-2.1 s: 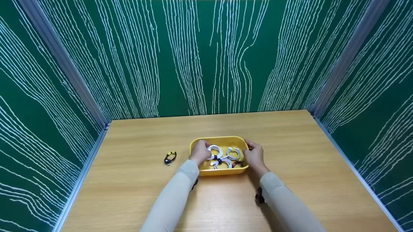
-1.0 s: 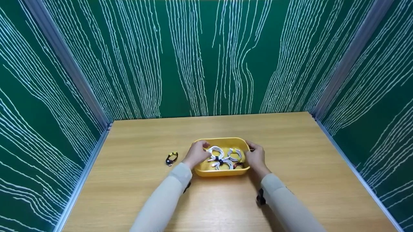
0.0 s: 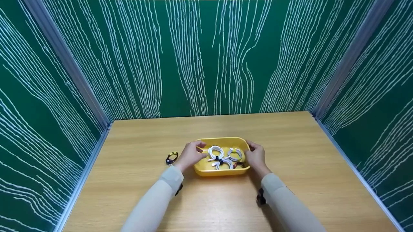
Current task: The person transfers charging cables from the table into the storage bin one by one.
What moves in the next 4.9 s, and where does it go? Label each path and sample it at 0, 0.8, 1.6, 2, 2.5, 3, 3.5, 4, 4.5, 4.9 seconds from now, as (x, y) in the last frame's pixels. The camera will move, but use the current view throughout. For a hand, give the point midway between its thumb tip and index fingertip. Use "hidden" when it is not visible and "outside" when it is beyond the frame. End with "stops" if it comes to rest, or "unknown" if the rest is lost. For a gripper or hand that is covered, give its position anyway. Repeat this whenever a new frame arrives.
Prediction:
left hand: (215, 149) (209, 149) (201, 150) (197, 151) (192, 152) (189, 154) (186, 155) (185, 156) (184, 158) (183, 160)

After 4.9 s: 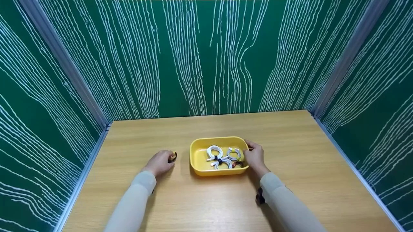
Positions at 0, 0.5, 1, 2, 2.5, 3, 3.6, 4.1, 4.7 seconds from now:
coiled black cable with yellow ties: (172, 157) (173, 157) (173, 157) (174, 153) (176, 151) (178, 149) (184, 147) (189, 145) (194, 146)
left hand: (182, 160) (183, 159) (182, 160) (183, 157) (185, 156) (187, 154) (194, 152) (198, 151) (204, 151)

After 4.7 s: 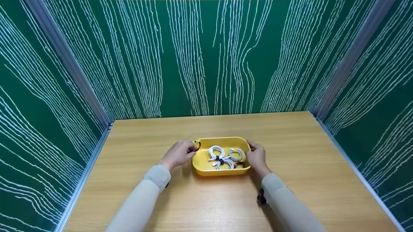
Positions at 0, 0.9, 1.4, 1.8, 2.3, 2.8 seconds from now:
coiled black cable with yellow ties: (196, 146) (206, 150) (208, 156) (209, 161) (210, 165) (211, 166)
left hand: (205, 151) (213, 155) (216, 160) (215, 165) stops

